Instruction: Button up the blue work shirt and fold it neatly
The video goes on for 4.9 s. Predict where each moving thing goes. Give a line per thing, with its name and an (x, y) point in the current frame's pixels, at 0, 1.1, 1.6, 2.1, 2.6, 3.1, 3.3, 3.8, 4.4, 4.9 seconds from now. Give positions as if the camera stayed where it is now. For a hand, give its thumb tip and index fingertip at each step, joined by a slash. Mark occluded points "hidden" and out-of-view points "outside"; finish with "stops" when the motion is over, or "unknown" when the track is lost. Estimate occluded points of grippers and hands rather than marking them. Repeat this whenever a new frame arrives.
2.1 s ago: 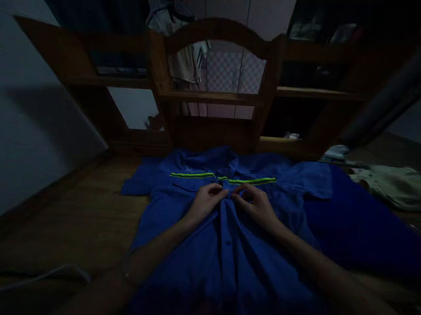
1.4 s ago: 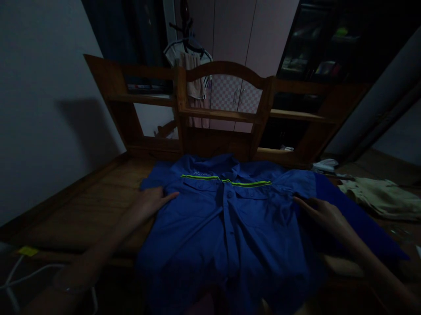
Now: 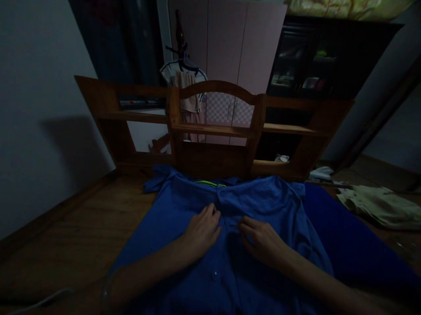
blue work shirt: (222, 234) (228, 226) (230, 229) (229, 231) (229, 233) stops
left hand: (222, 225)/(222, 219) (223, 215)/(225, 211) (228, 212)/(229, 210) (228, 213)/(228, 211) (230, 209)/(228, 211) (229, 213)/(224, 208) (229, 212)/(224, 207) (228, 209)/(226, 209) (231, 213)/(227, 210) (231, 213)/(227, 211)
right hand: (245, 234)/(238, 236) (236, 213)/(230, 211) (235, 213)/(232, 212) (235, 214)/(233, 212) (235, 214)/(234, 212) (234, 216)/(234, 211) (235, 216)/(234, 211) (237, 214)/(234, 211) (236, 213)/(235, 210) (236, 219)/(234, 216)

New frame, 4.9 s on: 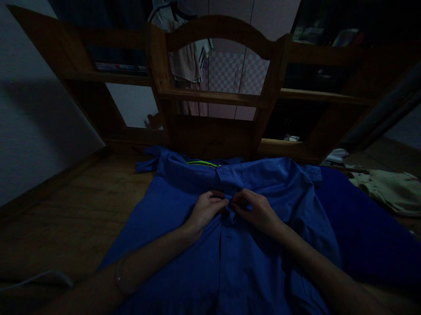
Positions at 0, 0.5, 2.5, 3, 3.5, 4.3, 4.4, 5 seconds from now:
blue work shirt: (228, 224) (227, 225) (223, 239) (220, 250) (223, 244) (227, 247) (226, 244) (225, 244)
left hand: (230, 199)/(226, 196) (230, 199)/(226, 194) (224, 201)/(229, 202) (205, 243)/(212, 239) (227, 261)/(233, 255) (239, 257)/(242, 254) (238, 257)/(240, 253) (242, 257)/(239, 253)
right hand: (236, 205)/(234, 202) (236, 199)/(235, 200) (236, 279)/(229, 255) (228, 277)/(229, 245) unknown

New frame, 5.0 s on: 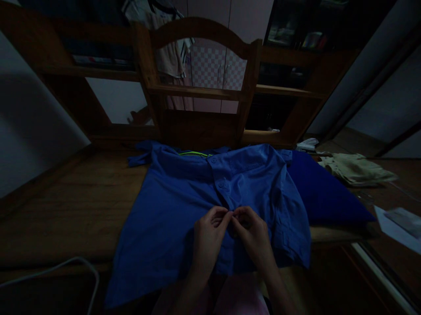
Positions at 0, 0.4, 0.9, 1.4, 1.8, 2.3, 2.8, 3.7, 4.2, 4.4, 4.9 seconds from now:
left hand: (232, 213)/(230, 213) (230, 212)/(227, 210) (227, 211)/(225, 205) (226, 212)/(222, 205) (228, 217)/(221, 200) (227, 215)/(221, 204) (227, 216)/(221, 202) (227, 219)/(229, 214) stops

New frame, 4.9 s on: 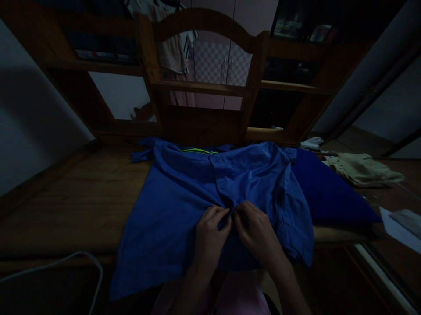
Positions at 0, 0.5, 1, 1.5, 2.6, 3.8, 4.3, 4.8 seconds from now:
blue work shirt: (220, 207) (220, 206) (219, 205) (219, 205) (217, 205) (224, 209) (221, 215) (219, 176)
left hand: (229, 217)/(233, 211) (229, 216)/(233, 210) (227, 215)/(230, 210) (226, 211)/(226, 204) (228, 211)/(227, 209) (128, 229)/(122, 219) unknown
right hand: (238, 215)/(236, 219) (238, 209)/(237, 212) (237, 209)/(234, 211) (235, 210)/(233, 211) (238, 209)/(233, 206) unknown

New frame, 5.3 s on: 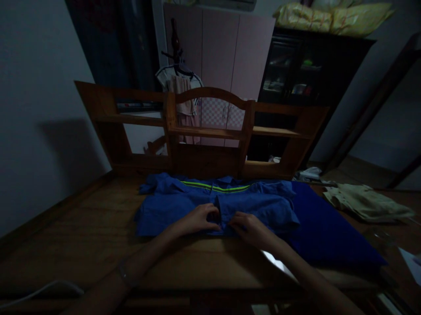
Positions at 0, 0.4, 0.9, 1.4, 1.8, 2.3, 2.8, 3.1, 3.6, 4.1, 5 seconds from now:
left hand: (221, 230)/(220, 219) (221, 220)/(222, 213) (223, 218)/(222, 213) (223, 219)/(221, 216) (222, 214)/(220, 213) (219, 216)/(219, 213) (222, 214)/(222, 212) (221, 215)/(222, 212) (221, 214)/(220, 211) (223, 215)/(222, 212) (223, 206)/(221, 210)
right hand: (235, 226)/(229, 227) (231, 212)/(226, 212) (233, 215)/(229, 210) (232, 214)/(224, 214) (231, 210)/(227, 208) (227, 211)/(223, 210) (227, 210)/(225, 211) (227, 209)/(225, 210) (227, 209)/(225, 211) (228, 210)/(226, 212) (225, 214)/(226, 213)

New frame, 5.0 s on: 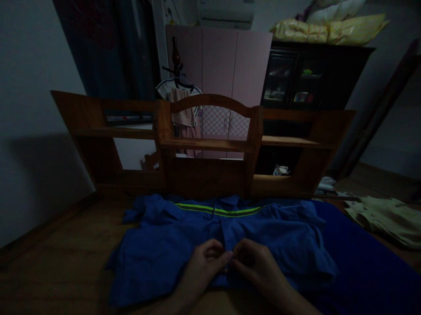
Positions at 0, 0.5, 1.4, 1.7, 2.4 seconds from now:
left hand: (230, 252)/(227, 255) (229, 255)/(222, 246) (232, 256)/(227, 250) (234, 260)/(232, 256) (237, 259)/(233, 277)
right hand: (233, 262)/(234, 259) (234, 264)/(233, 258) (239, 260)/(238, 262) (241, 261)/(240, 261) (242, 259)/(241, 262)

